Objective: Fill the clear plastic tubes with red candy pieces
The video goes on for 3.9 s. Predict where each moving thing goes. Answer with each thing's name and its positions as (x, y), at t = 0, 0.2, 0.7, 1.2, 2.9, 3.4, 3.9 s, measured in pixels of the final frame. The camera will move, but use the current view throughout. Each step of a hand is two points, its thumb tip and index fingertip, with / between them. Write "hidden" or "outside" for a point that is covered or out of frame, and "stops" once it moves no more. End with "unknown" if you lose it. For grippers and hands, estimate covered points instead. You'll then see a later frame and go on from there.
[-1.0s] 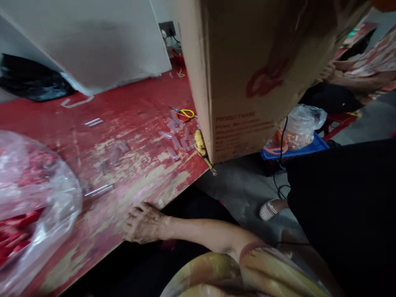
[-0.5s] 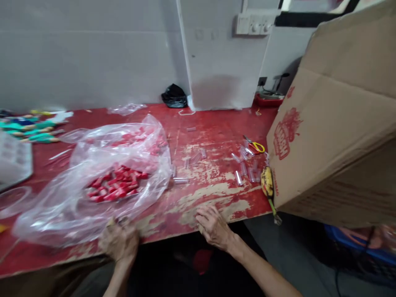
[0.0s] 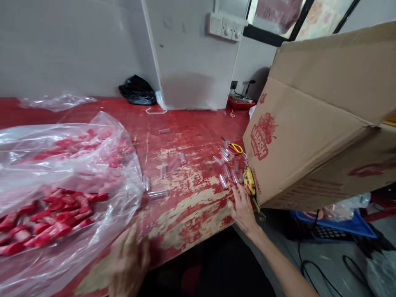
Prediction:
clear plastic tube: hidden hidden hidden hidden (220, 112) (211, 112) (202, 111)
right hand: (232, 201)/(231, 186) (223, 178)/(229, 166) (219, 166)/(219, 161) (218, 155)/(219, 151) (220, 113)/(223, 114) (209, 109)/(210, 108) (201, 111)/(202, 112)

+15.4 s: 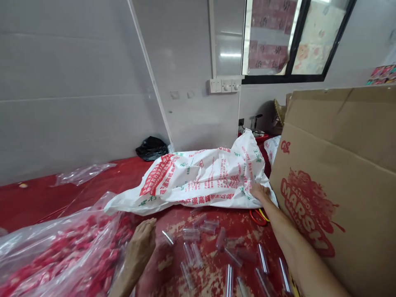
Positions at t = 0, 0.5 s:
left hand: (155, 226)/(159, 219) (167, 214)/(171, 211)
right hand: (252, 187)/(254, 188) (250, 179)/(249, 180)

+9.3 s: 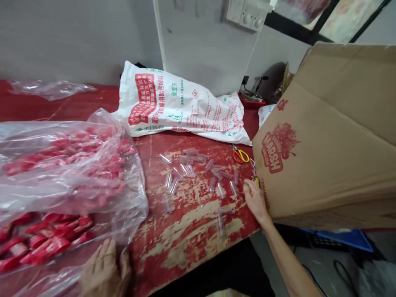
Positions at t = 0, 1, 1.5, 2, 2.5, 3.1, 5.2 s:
left hand: (126, 250)/(113, 234) (149, 253)/(146, 241) (147, 248)/(145, 242) (144, 251)/(143, 249) (142, 250)/(144, 248) (133, 260)/(134, 248) (121, 260)/(118, 244)
right hand: (246, 184)/(242, 178) (238, 188)/(243, 179) (229, 213)/(228, 197) (225, 221)/(225, 203) (226, 218)/(225, 201) (225, 221)/(225, 203) unknown

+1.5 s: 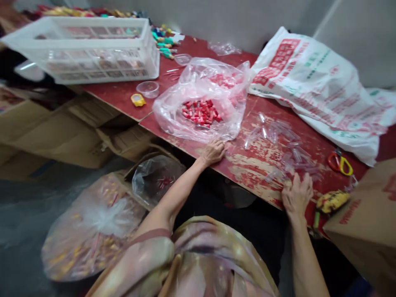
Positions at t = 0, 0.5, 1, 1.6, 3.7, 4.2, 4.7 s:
left hand: (226, 150)/(225, 148) (225, 149)/(223, 149) (225, 148)/(223, 149) (221, 147)/(223, 143) (217, 141)/(220, 134) (217, 143)/(221, 136) (208, 118)/(203, 118)
right hand: (288, 182)/(295, 172) (278, 183)/(288, 174) stops

